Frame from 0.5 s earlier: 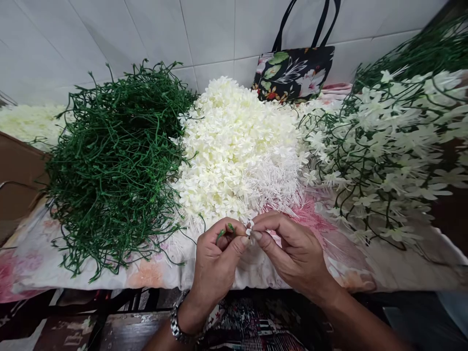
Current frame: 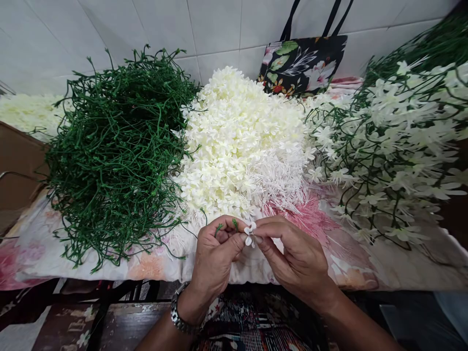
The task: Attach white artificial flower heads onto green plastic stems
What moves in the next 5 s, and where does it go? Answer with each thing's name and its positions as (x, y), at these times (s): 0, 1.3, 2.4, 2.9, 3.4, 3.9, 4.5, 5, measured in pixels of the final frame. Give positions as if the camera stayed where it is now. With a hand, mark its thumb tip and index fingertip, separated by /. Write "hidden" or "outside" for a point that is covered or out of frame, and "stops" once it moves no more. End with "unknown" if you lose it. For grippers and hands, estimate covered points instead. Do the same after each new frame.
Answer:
green plastic stem: (227, 226) (219, 233) (213, 245) (212, 247) (219, 248) (229, 267) (230, 261) (232, 258)
white artificial flower head: (250, 233) (242, 237) (235, 253) (236, 255) (243, 251) (247, 252) (241, 250) (241, 249)
left hand: (254, 233)/(245, 234) (243, 238)/(237, 239) (239, 254)/(235, 250) (238, 252)/(232, 253) (233, 247)/(243, 252) (236, 260)/(240, 282) (237, 253)/(234, 277) (236, 253)/(234, 275)
right hand: (261, 235)/(255, 239) (254, 239)/(244, 245) (249, 255)/(239, 260) (240, 265)/(234, 246) (250, 251)/(248, 257) (252, 248)/(254, 258) (249, 247)/(249, 258) (249, 246)/(247, 255)

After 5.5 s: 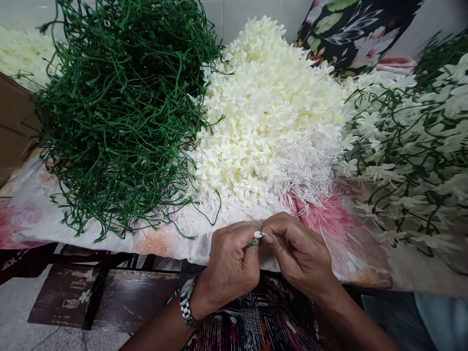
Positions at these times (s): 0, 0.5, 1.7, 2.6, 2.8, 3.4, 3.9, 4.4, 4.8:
green plastic stem: (251, 244) (249, 242) (249, 245) (251, 240) (249, 238) (246, 228) (243, 219) (248, 225) (259, 229)
white artificial flower head: (258, 235) (256, 235) (266, 239) (273, 241) (279, 241) hidden hidden (282, 237) (292, 242)
white artificial flower head: hidden hidden hidden hidden hidden hidden hidden (257, 211) (273, 214)
left hand: (254, 238)/(251, 259) (253, 238)/(250, 260) (253, 242)/(255, 261) (253, 239)/(267, 234) (242, 229)/(255, 233) (240, 201)/(247, 201) (245, 202)/(248, 214) (253, 211)/(250, 216) (265, 213)/(264, 220)
right hand: (268, 233)/(266, 243) (266, 234)/(263, 243) (274, 238)/(272, 248) (282, 239)/(280, 249) (286, 241)/(278, 248) (296, 210)/(289, 213) (294, 202)/(294, 212) (299, 204)/(299, 212) (316, 213)/(310, 221)

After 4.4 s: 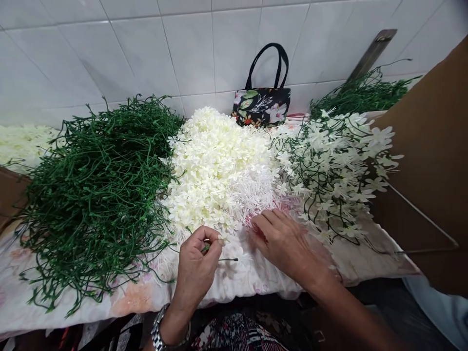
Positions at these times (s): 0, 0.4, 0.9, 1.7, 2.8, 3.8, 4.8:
green plastic stem: (216, 255) (223, 256) (234, 263) (227, 259) (227, 266) (227, 250) (225, 249)
white artificial flower head: (243, 259) (248, 261) (257, 273) hidden hidden (222, 317) (228, 305)
white artificial flower head: (222, 241) (232, 240) (247, 247) (239, 247) (239, 254) (238, 245) (234, 239)
left hand: (219, 242)/(217, 246) (226, 241)/(226, 247) (236, 252)/(241, 260) (237, 250)/(236, 253) (236, 258)/(231, 245) (231, 245)/(230, 249) (225, 239)/(232, 243)
right hand: (255, 227)/(258, 234) (264, 232)/(263, 240) (256, 242)/(251, 243) (251, 243)/(249, 253) (249, 250)/(245, 258) (246, 239)/(245, 248) (240, 237)/(236, 242)

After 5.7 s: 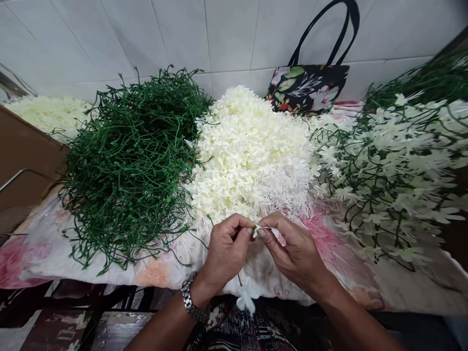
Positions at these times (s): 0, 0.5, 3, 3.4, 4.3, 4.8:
green plastic stem: (241, 255) (245, 266) hidden hidden hidden hidden
green plastic stem: (211, 222) (211, 222) (211, 222) (190, 243) (220, 264) (230, 238)
white artificial flower head: (246, 298) (265, 296) hidden hidden hidden hidden
left hand: (250, 228)/(255, 234) (252, 234)/(256, 240) (204, 235)/(205, 243) (189, 247)/(193, 256) (236, 256)/(241, 262) (240, 234)/(246, 235)
right hand: (262, 229)/(258, 233) (273, 240)/(265, 241) unknown

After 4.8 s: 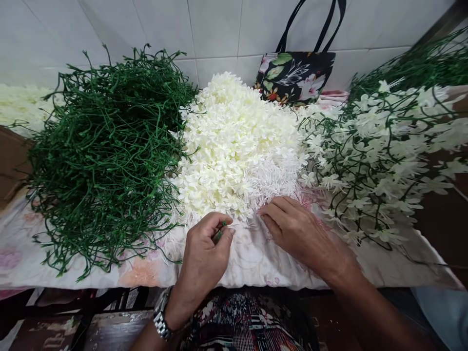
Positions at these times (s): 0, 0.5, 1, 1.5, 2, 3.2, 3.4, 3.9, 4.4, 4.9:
green plastic stem: (219, 232) (215, 224) (210, 216) (212, 225) (232, 259) (217, 241) (214, 238) (215, 240) (231, 241) (225, 244)
white artificial flower head: hidden hidden (226, 215) (230, 225) (259, 249) (238, 239) (234, 240) (239, 240) (252, 241) (253, 245)
left hand: (229, 228)/(235, 228) (228, 215)/(239, 221) (228, 215)/(225, 219) (232, 225)/(228, 228) (251, 252)/(255, 262) (237, 238)/(233, 242) (237, 234)/(233, 238) (238, 234)/(230, 238) (249, 236)/(246, 243) (244, 237)/(248, 243)
right hand: (269, 214)/(265, 222) (271, 211)/(266, 216) (278, 211)/(274, 216) (274, 217)/(266, 216) (261, 247)/(261, 255) (277, 221)/(270, 223) (274, 220)/(268, 225) (281, 220)/(281, 223) (263, 240)/(262, 244) (263, 243)/(261, 248)

